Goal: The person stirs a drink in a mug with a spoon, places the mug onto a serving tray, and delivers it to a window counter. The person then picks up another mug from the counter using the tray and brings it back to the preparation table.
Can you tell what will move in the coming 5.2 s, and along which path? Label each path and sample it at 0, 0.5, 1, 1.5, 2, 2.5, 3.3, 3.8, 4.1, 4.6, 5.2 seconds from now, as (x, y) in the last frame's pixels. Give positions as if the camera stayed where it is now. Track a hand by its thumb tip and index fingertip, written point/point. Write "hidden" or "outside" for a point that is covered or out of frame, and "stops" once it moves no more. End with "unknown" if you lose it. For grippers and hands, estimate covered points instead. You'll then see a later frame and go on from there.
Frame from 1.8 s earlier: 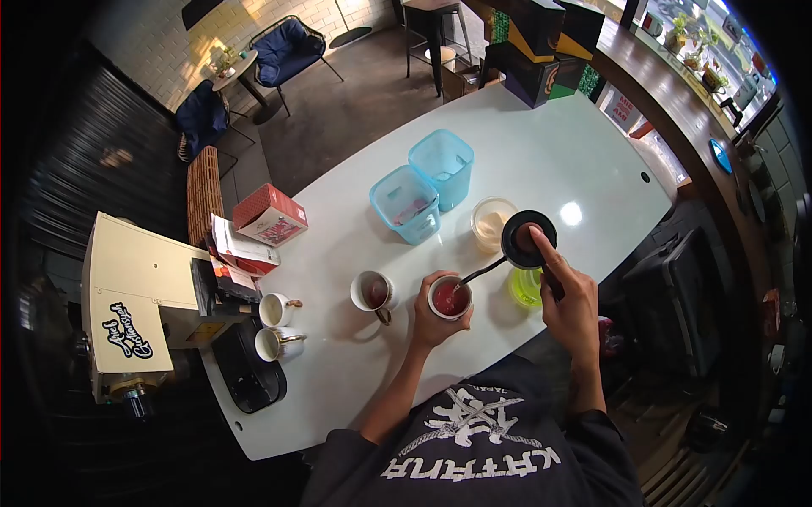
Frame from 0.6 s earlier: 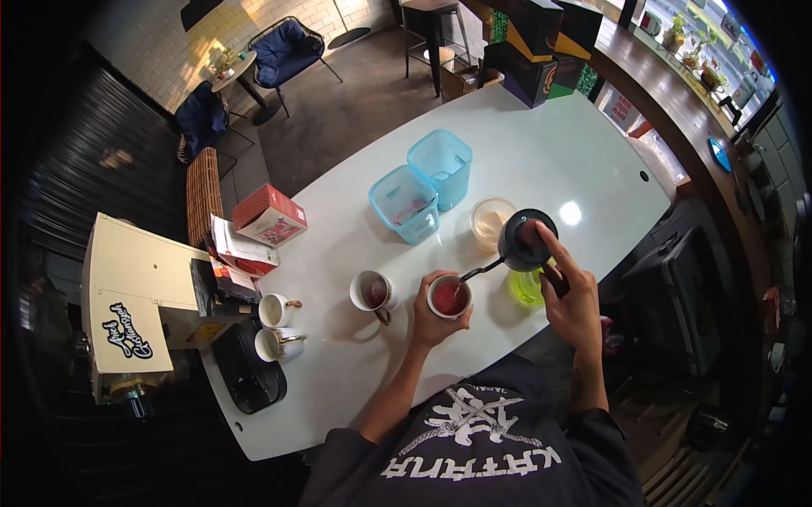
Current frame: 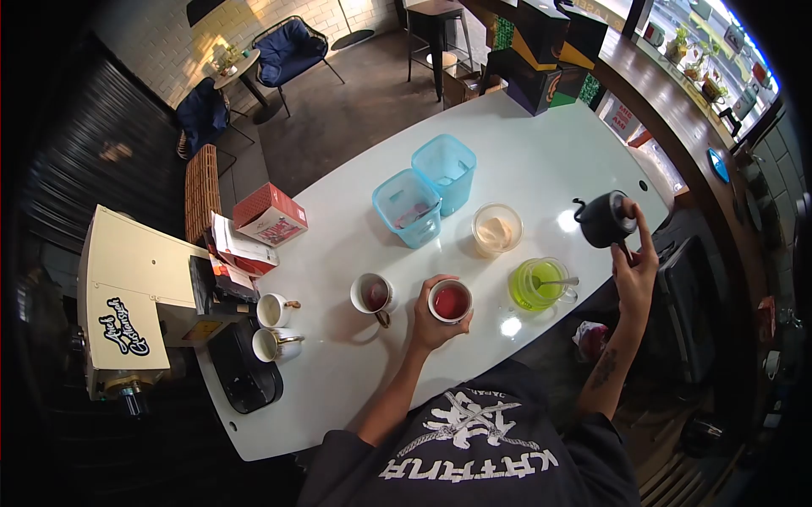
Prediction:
black gooseneck kettle: (605, 219) (598, 240) (592, 235) stops
metal spoon: (556, 283) (556, 283) (556, 283) (556, 283) (556, 283) (556, 283) (554, 286) (550, 283) (549, 276) (575, 266) (472, 299)
right hand: (614, 248)/(636, 205) (605, 259)/(623, 226) (595, 252)/(612, 225) (569, 281)/(576, 259) (556, 290)/(559, 278) (573, 271)/(579, 255) (562, 287)/(567, 278) (558, 280)/(559, 274) (555, 275)/(551, 271) (601, 271)/(597, 264) (491, 302)/(485, 293)

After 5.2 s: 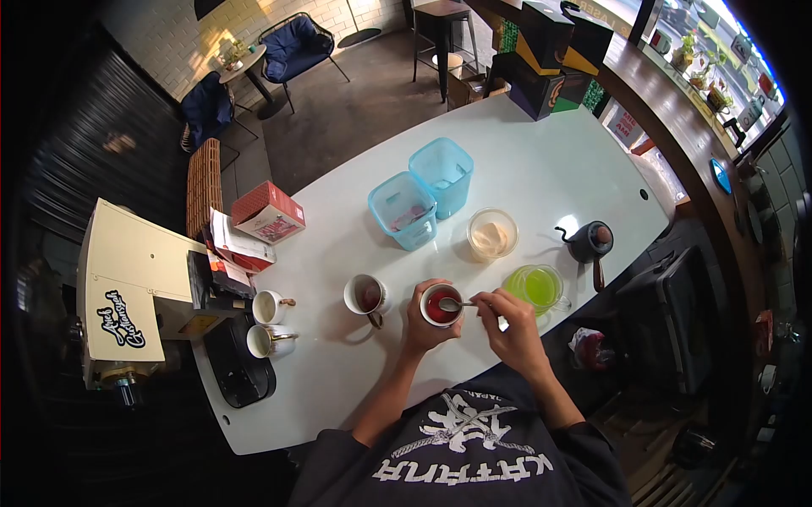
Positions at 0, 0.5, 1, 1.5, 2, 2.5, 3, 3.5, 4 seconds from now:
metal spoon: (462, 304) (446, 305) (451, 304) (449, 313) (441, 305) (446, 300) (448, 302) (447, 306) (439, 305)
right hand: (481, 308)/(475, 299) (458, 318)/(452, 305) (459, 315)/(454, 305) (454, 327)/(448, 318) (452, 321)/(444, 306) (462, 310)/(455, 300) (462, 319)/(459, 309) (458, 323)/(451, 313) (451, 317)/(444, 308)

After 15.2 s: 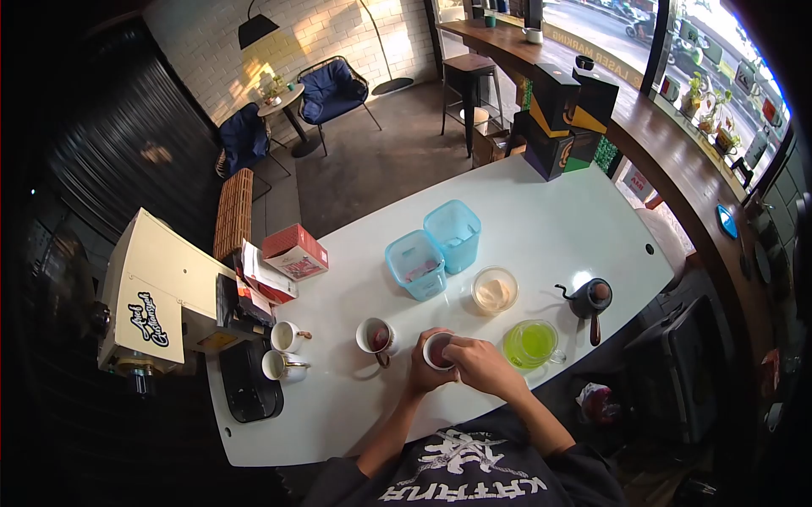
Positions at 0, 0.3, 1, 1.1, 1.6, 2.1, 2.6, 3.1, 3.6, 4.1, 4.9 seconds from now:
right hand: (457, 366)/(448, 359) (460, 355)/(451, 346) (458, 354)/(450, 346) (457, 358)/(449, 350) (459, 353)/(450, 344) (461, 353)/(455, 345) (460, 358)/(452, 350) (457, 367)/(452, 359) (456, 362)/(452, 353) (457, 352)/(452, 343) (456, 364)/(452, 353)

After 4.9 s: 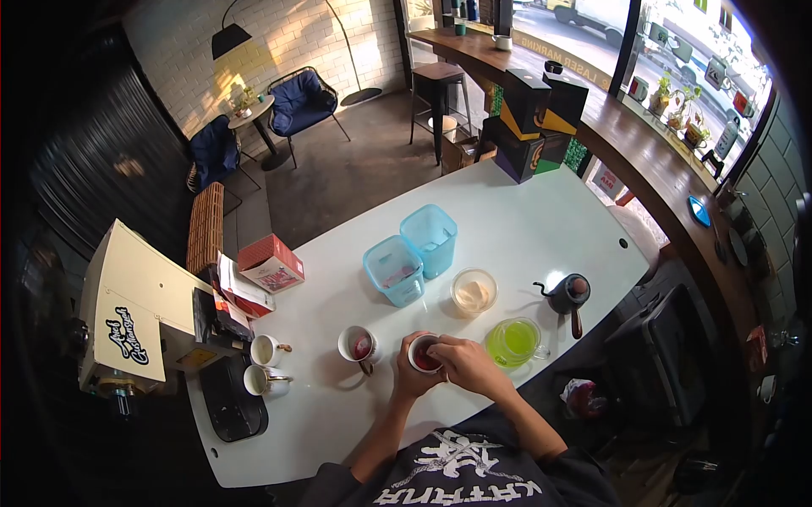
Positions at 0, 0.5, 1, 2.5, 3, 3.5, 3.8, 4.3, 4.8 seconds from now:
metal spoon: (429, 354) (430, 347) (437, 355) (533, 340) (529, 343) stops
left hand: (452, 367)/(425, 332) (452, 367)/(424, 333) (451, 367)/(425, 333) (448, 364)/(425, 334) (449, 362)/(426, 331) (449, 352)/(424, 317) (442, 356)/(412, 316) (369, 334)/(347, 312) (381, 344)/(362, 321)
right hand: (442, 366)/(437, 356) (441, 353)/(432, 344) (453, 366)/(439, 358) (567, 334)/(557, 337) (544, 341)/(543, 341) (540, 348)/(543, 338) (582, 310)/(594, 286) (568, 318)/(590, 279) (575, 312)/(593, 277)

